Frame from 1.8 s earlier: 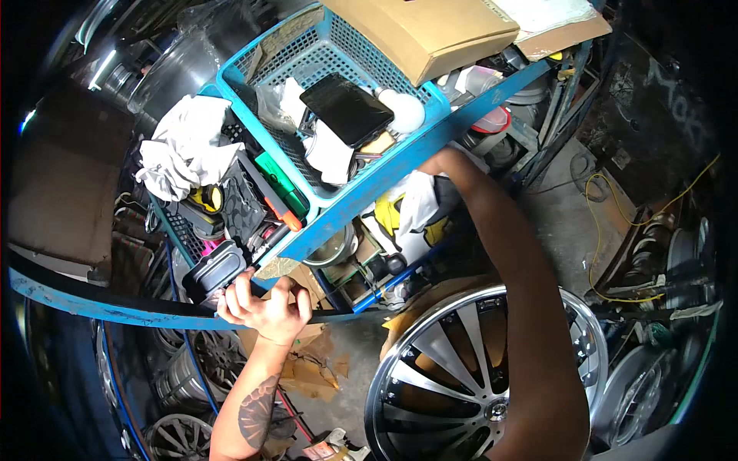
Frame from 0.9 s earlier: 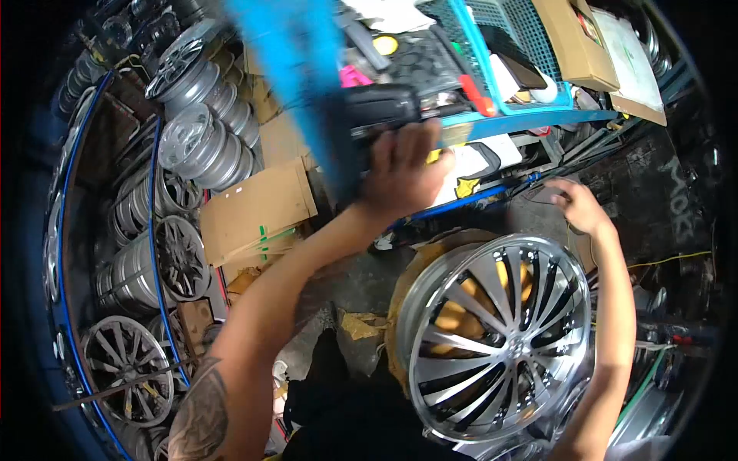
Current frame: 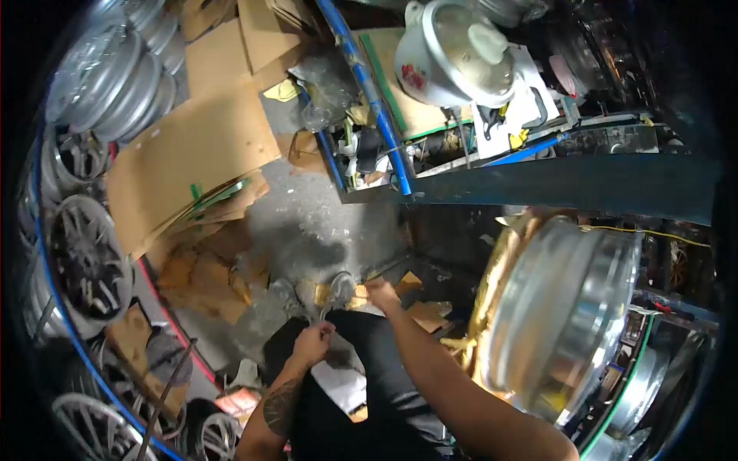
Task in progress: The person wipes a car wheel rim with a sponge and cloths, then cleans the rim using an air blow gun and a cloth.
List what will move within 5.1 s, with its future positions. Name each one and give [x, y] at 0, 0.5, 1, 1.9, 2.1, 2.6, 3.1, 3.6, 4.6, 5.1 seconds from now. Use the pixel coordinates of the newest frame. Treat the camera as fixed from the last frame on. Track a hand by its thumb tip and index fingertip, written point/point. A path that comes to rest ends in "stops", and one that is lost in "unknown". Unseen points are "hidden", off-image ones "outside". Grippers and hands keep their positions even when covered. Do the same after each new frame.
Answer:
left hand: [328, 333]/[332, 328] [392, 203]/[379, 179] [388, 205]/[379, 183] [325, 211]/[347, 214] [324, 216]/[344, 213] [327, 221]/[338, 208] [324, 216]/[337, 206] [319, 219]/[332, 202] stops
right hand: [367, 287]/[366, 285] [416, 193]/[420, 189] [413, 196]/[420, 191] [354, 218]/[346, 204] [347, 216]/[342, 204] [343, 209]/[340, 199] [342, 216]/[346, 201] [335, 228]/[333, 221] [331, 218]/[331, 213] [331, 214]/[332, 210]

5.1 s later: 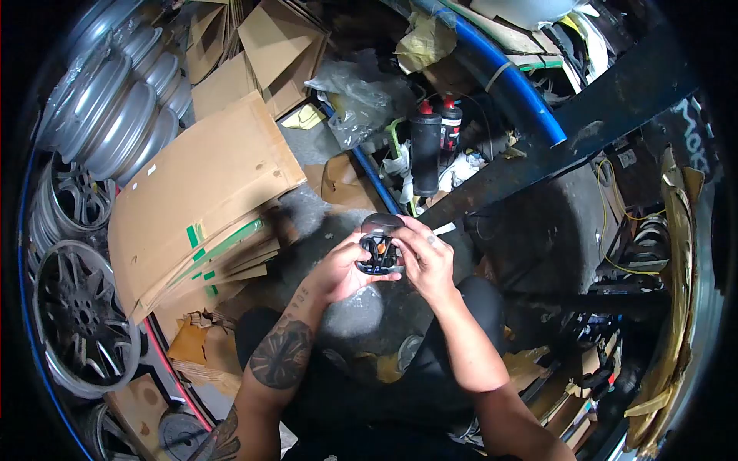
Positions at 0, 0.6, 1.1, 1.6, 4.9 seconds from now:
black earbud case: [379, 248] [374, 238] [366, 241] [366, 239] hidden
left hand: [368, 253]/[387, 229] [356, 242]/[380, 218] [349, 243]/[370, 209] [353, 241]/[377, 212] unknown
right hand: [393, 244]/[395, 235] [385, 268]/[383, 250] [379, 269]/[377, 249] [379, 267]/[393, 216] unknown

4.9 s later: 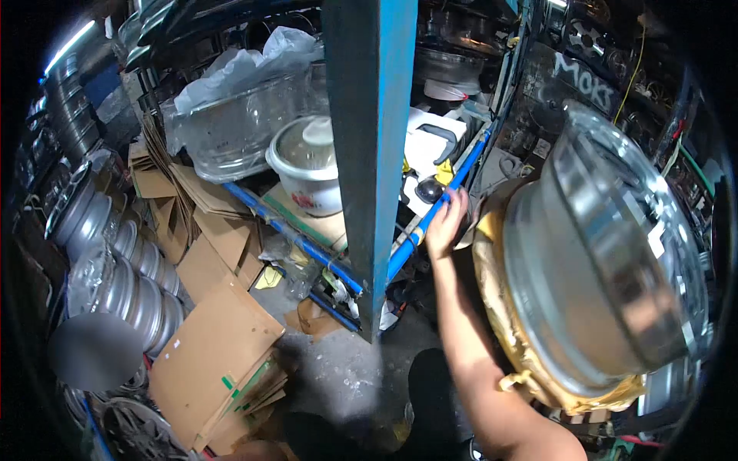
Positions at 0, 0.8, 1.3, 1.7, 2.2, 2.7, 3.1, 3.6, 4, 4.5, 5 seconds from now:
black earbud case: hidden [434, 187] [434, 187] [434, 187] [434, 187] [454, 163] [429, 192] stops
white rag: [422, 156] [422, 156] [422, 156] [422, 156] [422, 156] [422, 156] [430, 138] [399, 150] [371, 162] stops
yellow and grey microfiber cloth: [429, 136] [429, 136] [429, 136] [429, 136] [429, 136] [429, 136] [429, 136] [429, 136] [437, 126] [436, 124] [434, 67]

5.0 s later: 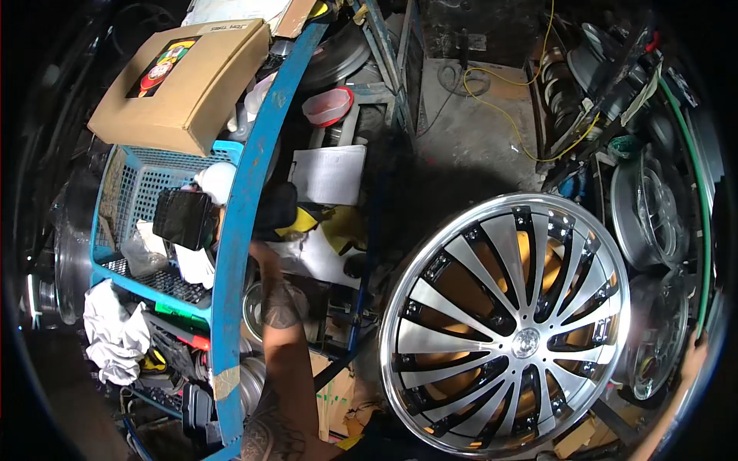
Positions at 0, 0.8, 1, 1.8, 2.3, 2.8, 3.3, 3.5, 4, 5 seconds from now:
yellow and grey microfiber cloth: [340, 227] [341, 221] [336, 218] [354, 311] [404, 412] [408, 397] [372, 439] [408, 452] outside [474, 338]
yellow and grey microfiber cloth: [283, 214] [318, 251] stops
left hand: [248, 222]/[254, 213] [359, 239]/[355, 228] [339, 229]/[337, 229] [312, 299]/[322, 289] [389, 407]/[399, 402] [394, 393]/[403, 391] [370, 437]/[370, 426] outside/[390, 450] outside [365, 344]/[400, 328]

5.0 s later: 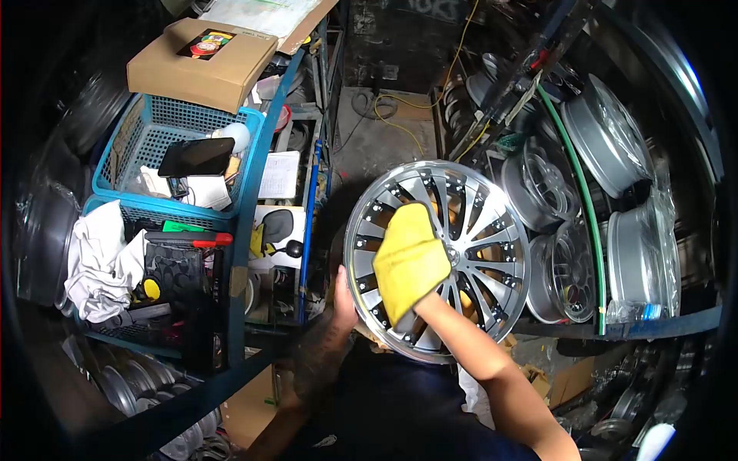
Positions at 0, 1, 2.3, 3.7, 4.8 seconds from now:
yellow and grey microfiber cloth: [411, 260] [381, 256] [501, 301] [476, 330] [421, 275]
left hand: [333, 266]/[356, 253] [341, 279]/[363, 270] [485, 301]/[496, 289] [444, 319]/[472, 299] [451, 315]/[450, 306]
right hand: [383, 269]/[382, 247] [369, 271]/[366, 256] [510, 276]/[498, 266] [574, 277]/[576, 285] [404, 278]/[394, 269]

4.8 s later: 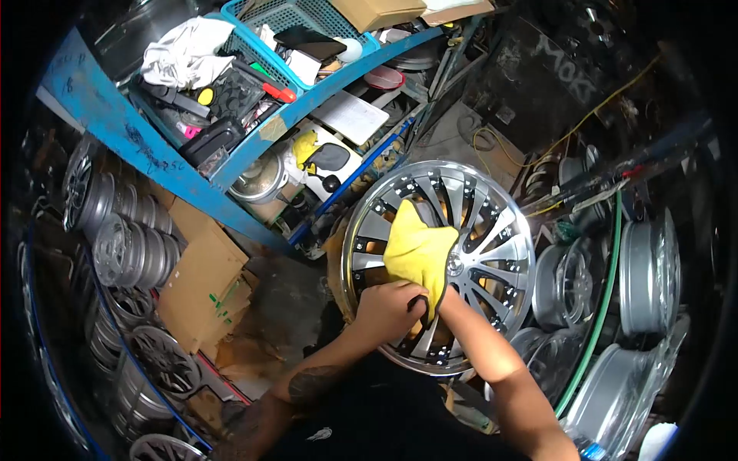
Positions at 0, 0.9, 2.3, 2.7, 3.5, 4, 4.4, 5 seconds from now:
yellow and grey microfiber cloth: [419, 254] [506, 299] [390, 289] [414, 260] [385, 263] [407, 269] [390, 266] [466, 292]
left hand: [420, 301]/[424, 291] [473, 359]/[490, 357] [408, 330]/[417, 324] [413, 319]/[420, 307] [401, 314]/[409, 303] [419, 321]/[429, 309] [409, 319]/[415, 309] [474, 332]/[488, 321]
right hand: [402, 252]/[400, 239] [480, 313]/[482, 297] [388, 288]/[381, 273] [391, 273]/[383, 256] [374, 275]/[360, 258] [384, 276]/[377, 253] [360, 281]/[351, 262] [503, 282]/[494, 277]

